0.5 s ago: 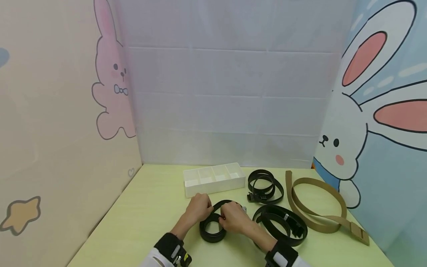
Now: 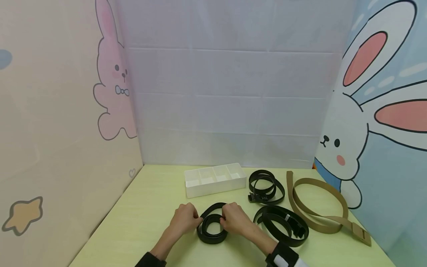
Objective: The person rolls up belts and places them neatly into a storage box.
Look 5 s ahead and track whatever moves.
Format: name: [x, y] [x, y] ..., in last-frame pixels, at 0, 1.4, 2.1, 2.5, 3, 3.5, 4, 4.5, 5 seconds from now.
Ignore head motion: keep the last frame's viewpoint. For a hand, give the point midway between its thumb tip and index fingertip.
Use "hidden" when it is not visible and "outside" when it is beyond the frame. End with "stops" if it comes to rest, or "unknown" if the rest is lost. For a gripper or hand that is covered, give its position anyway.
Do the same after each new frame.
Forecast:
left hand: [200, 221] [207, 218] [208, 218] [208, 217] stops
right hand: [224, 220] [222, 220] [228, 210] [236, 219] [220, 240] [226, 225] [227, 233] [218, 234] [217, 231]

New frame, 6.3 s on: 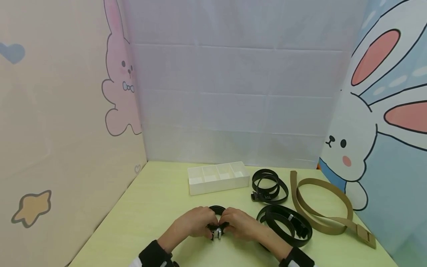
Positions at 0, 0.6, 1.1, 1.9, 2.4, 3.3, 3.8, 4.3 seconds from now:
black belt with silver buckle: [216, 221] [215, 205] [213, 187] [200, 164] [197, 168] [197, 175] stops
left hand: [212, 236] [216, 208] [212, 190] [199, 166] [195, 168] [195, 175] [207, 178] [259, 231]
right hand: [221, 228] [225, 204] [216, 192] [204, 167] [200, 172] [201, 176] [221, 188] [266, 213]

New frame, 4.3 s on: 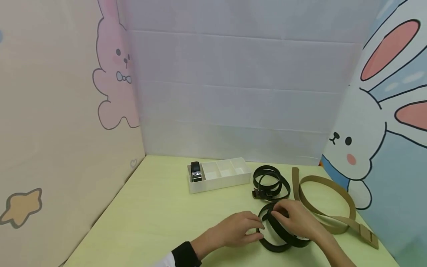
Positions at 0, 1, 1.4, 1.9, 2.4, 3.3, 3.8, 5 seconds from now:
black belt with dark buckle: [282, 226] [245, 219] [233, 215] [236, 219] [240, 219] [237, 224] [237, 225] [234, 228]
left hand: [261, 232] [212, 229] [189, 218] [209, 235] [215, 240] [221, 224] [219, 214] [209, 205]
right hand: [268, 214] [258, 233] [258, 238] [262, 251] [266, 244] [235, 218] [232, 218] [254, 206]

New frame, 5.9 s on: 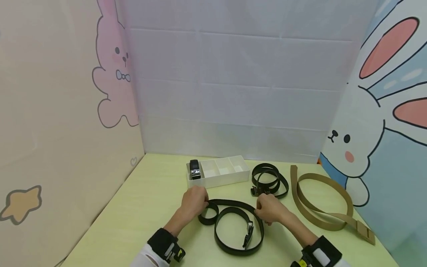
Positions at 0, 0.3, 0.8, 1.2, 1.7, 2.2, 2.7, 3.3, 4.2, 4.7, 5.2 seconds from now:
black belt with dark buckle: [234, 224] [233, 223] [229, 228] [215, 230] [216, 230] [216, 219] [214, 227] [216, 230] [225, 228] [228, 222] [228, 221]
left hand: [206, 203] [207, 202] [207, 202] [206, 203] [207, 202] [209, 204] [214, 206] [220, 208] [207, 221] [228, 204] [207, 228]
right hand: [256, 215] [248, 212] [231, 225] [213, 223] [234, 256] [211, 242] [223, 208] [223, 208] [235, 214] stops

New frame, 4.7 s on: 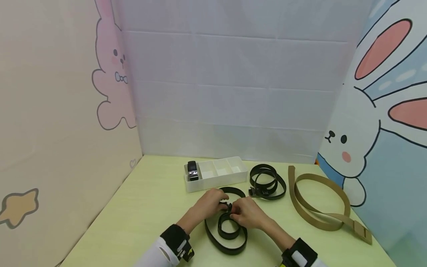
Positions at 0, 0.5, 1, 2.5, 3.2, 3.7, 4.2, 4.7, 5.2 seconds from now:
left hand: [226, 205] [204, 229] [200, 220] [213, 222] [206, 214] [217, 215] [219, 219] [213, 218] [207, 211]
right hand: [231, 216] [231, 217] [228, 222] [226, 221] [226, 223] [220, 218] [220, 216] [229, 213] [238, 226]

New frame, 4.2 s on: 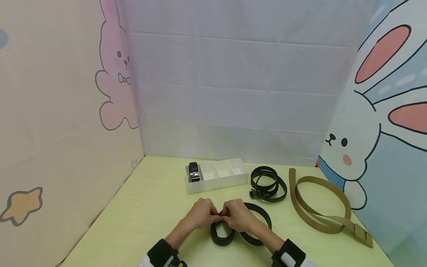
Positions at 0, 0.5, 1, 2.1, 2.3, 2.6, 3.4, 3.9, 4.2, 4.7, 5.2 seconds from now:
black belt with dark buckle: [232, 227] [231, 225] [227, 218] [224, 218] [224, 220] [225, 223] [221, 223] [223, 229] stops
left hand: [220, 220] [214, 218] [208, 212] [208, 209] [208, 210] [209, 210] [214, 213] [219, 217] [221, 218] [221, 218] [220, 214]
right hand: [222, 217] [231, 214] [239, 227] [209, 242] [219, 243] [244, 237] [221, 242] [228, 211] [226, 214] [225, 214] [232, 215]

